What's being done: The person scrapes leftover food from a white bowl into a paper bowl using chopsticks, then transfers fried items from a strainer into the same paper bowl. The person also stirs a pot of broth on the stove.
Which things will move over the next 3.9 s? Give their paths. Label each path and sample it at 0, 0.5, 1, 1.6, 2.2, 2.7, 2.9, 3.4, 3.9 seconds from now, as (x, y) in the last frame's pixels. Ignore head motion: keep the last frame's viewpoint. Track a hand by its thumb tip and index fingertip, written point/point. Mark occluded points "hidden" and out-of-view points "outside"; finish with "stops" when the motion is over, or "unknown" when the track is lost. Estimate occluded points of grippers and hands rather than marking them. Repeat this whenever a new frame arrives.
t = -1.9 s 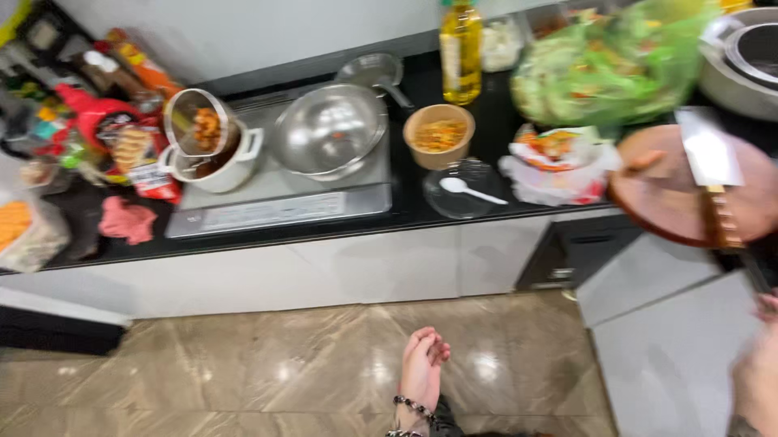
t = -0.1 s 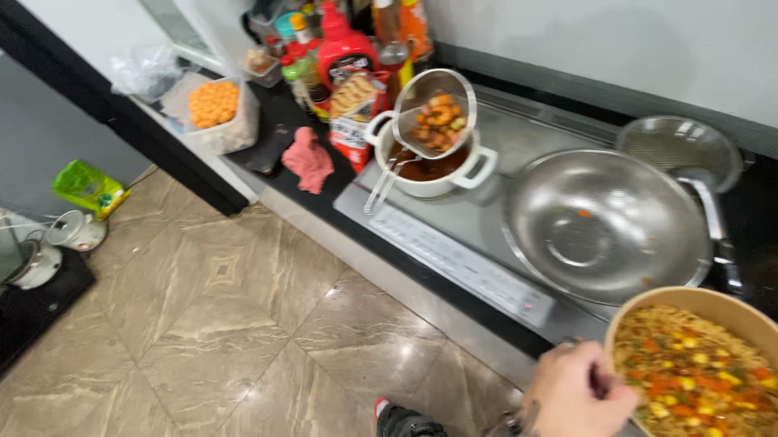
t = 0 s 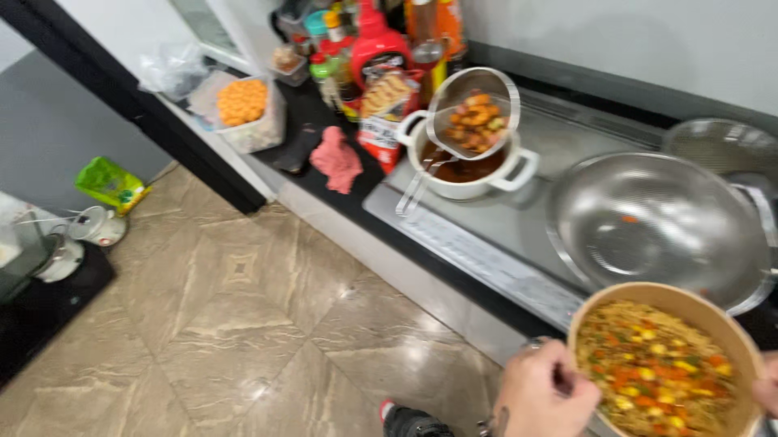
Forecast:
paper bowl of noodles: (664, 368) (363, 267) (352, 207) (342, 183) stops
wire-handled mesh strainer: (474, 114) (474, 114) (474, 114) (474, 114) (492, 118) (447, 132) (437, 126) (453, 118) (475, 118)
curled orange fried shrimp: hidden (472, 116) (472, 116) (472, 116) (484, 115) (432, 136) (424, 129) (438, 122) (463, 118)
green striped fish ball: hidden (487, 121) (487, 121) (487, 121) (500, 122) (449, 145) (441, 138) (455, 127) (482, 121)
ridged beige fried roll: hidden hidden hidden hidden hidden hidden (526, 162) (522, 152) (500, 130)
left hand: (585, 378)/(563, 383) (355, 291)/(350, 303) (356, 235)/(352, 239) (370, 237)/(369, 244) (344, 243)/(341, 238) (390, 283)/(407, 284) (409, 279)/(429, 285) (486, 249)/(500, 260) (477, 227)/(468, 252)
right hand: (706, 352)/(702, 358) (436, 269)/(438, 277) (425, 235)/(428, 242) (499, 264)/(527, 276) (508, 255)/(510, 275) (502, 264)/(505, 293) (497, 254)/(498, 285) (484, 256)/(477, 261) (463, 261)/(463, 246)

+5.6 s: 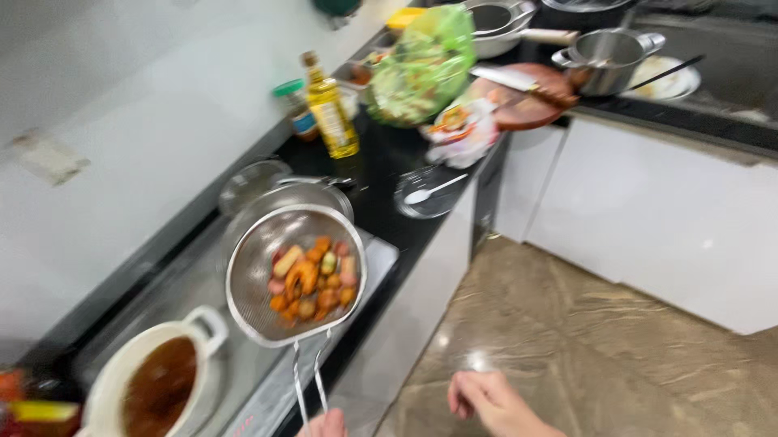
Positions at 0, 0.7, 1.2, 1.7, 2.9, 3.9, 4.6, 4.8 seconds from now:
wire-handled mesh strainer: (295, 274) (487, 98) (464, 124) (445, 145) (260, 324) outside outside outside
pair of black chopsticks: (669, 72) (669, 72) (669, 72) (641, 97) (346, 239) outside outside outside
curled orange fried shrimp: (300, 277) (490, 96) (458, 131) (435, 156) (252, 351) outside outside outside
green striped fish ball: (328, 262) (510, 99) (483, 119) (462, 134) (271, 320) hidden outside outside
ridged beige fried roll: (287, 261) (484, 83) (450, 116) (424, 141) (227, 345) outside outside outside
orange fried ball: hidden hidden hidden hidden (250, 323) hidden outside outside
left hand: (335, 397)/(342, 430) (485, 194)/(483, 217) unknown
right hand: (461, 380)/(461, 404) (742, 159)/(731, 165) (708, 64)/(725, 82) (652, 71)/(669, 86) (366, 214)/(357, 230) outside (214, 420)/outside outside

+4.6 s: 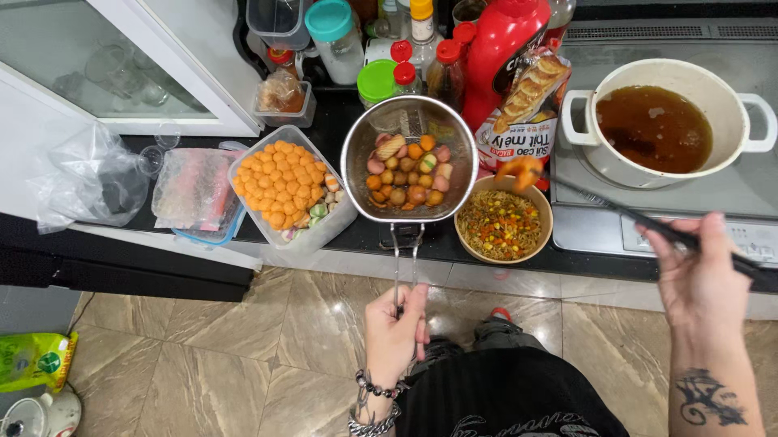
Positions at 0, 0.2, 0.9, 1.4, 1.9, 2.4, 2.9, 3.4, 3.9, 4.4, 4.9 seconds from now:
wire-handled mesh strainer: (408, 159) (385, 163) (410, 171) (446, 185) (442, 182) (435, 180) (410, 178) (420, 182) (409, 181) (387, 183) (393, 182)
pair of black chopsticks: (656, 226) (590, 230) (630, 211) (546, 217) (541, 216) (528, 209) (527, 212) (518, 197) (557, 209) (580, 228) (579, 232)
curled orange fried shrimp: (521, 171) (488, 201) (469, 196) stops
green striped fish ball: (427, 163) (403, 164) (426, 175) (456, 187) (449, 184) (442, 182) (415, 182) (425, 184) (441, 182) (489, 193) (489, 193)
ridged beige fried roll: (390, 147) (367, 150) (389, 156) (423, 162) (418, 160) (410, 159) (388, 160) (395, 161) (389, 166) (369, 169) (375, 168)
orange fried ball: (415, 151) (391, 153) (412, 162) (445, 171) (440, 169) (431, 167) (413, 167) (420, 170) (415, 173) (395, 175) (400, 175)
left hand: (420, 288)/(418, 319) (406, 288)/(405, 321) (416, 301)/(413, 332) (444, 318)/(433, 349) (441, 313)/(431, 345) (439, 313)/(429, 345) (425, 307)/(420, 339) (427, 315)/(421, 347) (420, 308)/(418, 339) (406, 306)/(407, 335) (411, 306)/(411, 337)
right hand: (716, 219)/(680, 230) (643, 222)/(624, 230) (682, 198)/(648, 222) (552, 212)/(546, 214) (563, 208)/(549, 219) (547, 199)/(529, 212) (545, 208)/(530, 211) (529, 195)/(518, 196) (592, 193)/(573, 216) (593, 225)/(584, 233) (584, 231)/(576, 231)

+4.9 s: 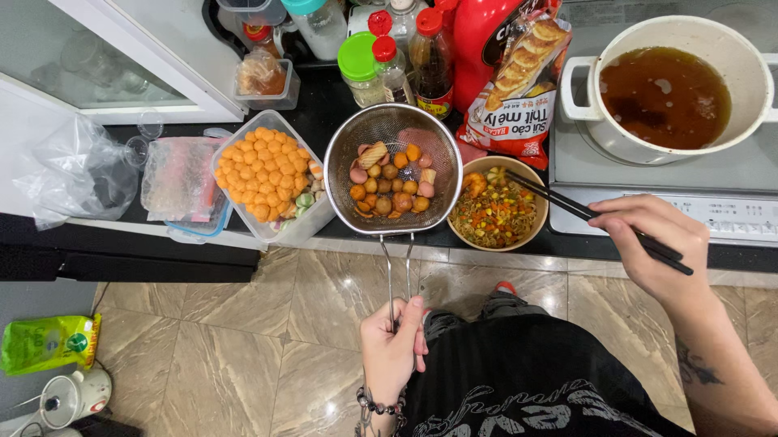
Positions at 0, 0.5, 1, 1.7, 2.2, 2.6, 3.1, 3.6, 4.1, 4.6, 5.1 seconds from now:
wire-handled mesh strainer: (393, 169) (401, 167) (425, 169) (434, 177) (421, 172) (429, 169) (440, 170) (437, 173) (403, 170) (380, 174) (391, 171)
pair of black chopsticks: (598, 220) (633, 191) (501, 193) (496, 191) (563, 170) (559, 176) (553, 174) (528, 184) (619, 184) (548, 219) (569, 221)
ridged beige fried roll: (372, 154) (380, 154) (400, 151) (409, 158) (433, 150) (436, 152) (435, 141) (429, 144) (397, 145) (375, 149) (387, 143)
orange fried ball: (400, 160) (407, 159) (430, 158) hidden hidden hidden (446, 162) (440, 165) (479, 153) (460, 204) (461, 200)
left hand: (416, 300)/(417, 331) (422, 299)/(422, 331) (435, 307)/(432, 339) (441, 315)/(436, 346) (431, 310)/(427, 342) (433, 308)/(428, 342) (445, 309)/(438, 344) (440, 311)/(432, 345) (422, 302)/(424, 335) (410, 298)/(413, 331) (419, 299)/(422, 332)
right hand: (604, 218)/(594, 217) (699, 186)/(656, 205) (516, 190)/(505, 190) (493, 206)/(492, 195) (586, 157)/(576, 172) (581, 166)/(570, 180) (558, 163)/(552, 169) (530, 180)/(527, 176) (660, 165)/(636, 185) (572, 204)/(559, 211) (601, 204)/(580, 216)

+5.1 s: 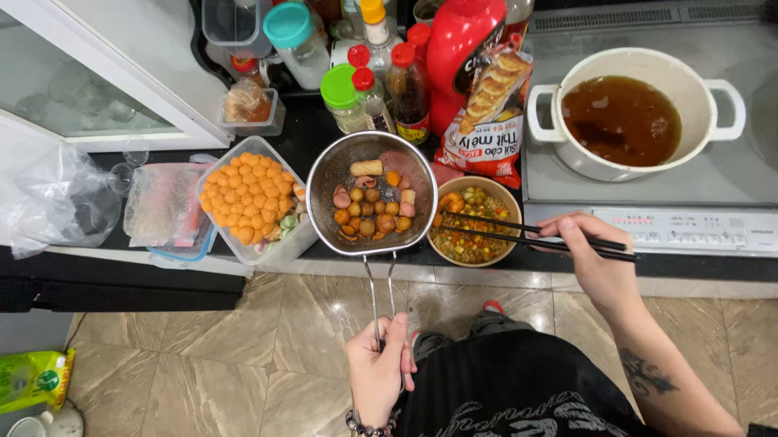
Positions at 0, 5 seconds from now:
pair of black chopsticks: (537, 237) (688, 87)
right hand: (565, 220)/(547, 232) (719, 61)/(707, 73)

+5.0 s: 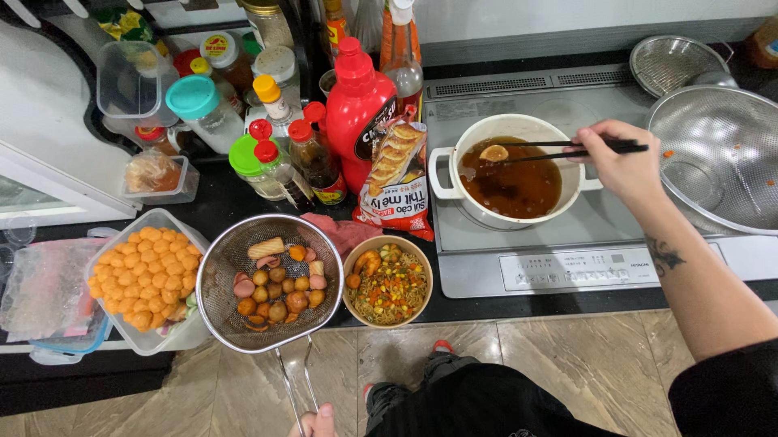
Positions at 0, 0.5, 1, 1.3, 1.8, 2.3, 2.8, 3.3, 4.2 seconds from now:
wire-handled mesh strainer: hidden hidden (287, 264) (282, 267) (294, 262) (302, 256) (303, 259) (301, 255) (406, 221)
pair of black chopsticks: (565, 151) (630, 171) (632, 200) (617, 207) (595, 232) (604, 191) (525, 143) (582, 179) (606, 226)
ridged beige fried roll: hidden hidden (283, 231) (278, 234) (286, 231) (295, 227) (296, 228) (294, 222) (403, 194)
flat golden fried fish cake: (494, 154) (534, 140) (532, 163) (531, 165) (518, 173) (499, 159) (481, 145) (516, 162) (551, 162)
right hand: (583, 131)/(577, 139) (682, 155)/(663, 168) (675, 184)/(659, 193) (632, 194)/(624, 203) (594, 213)/(599, 222) (613, 185)/(608, 195) (522, 131)/(527, 131) (591, 166)/(589, 172) (607, 229)/(613, 231)

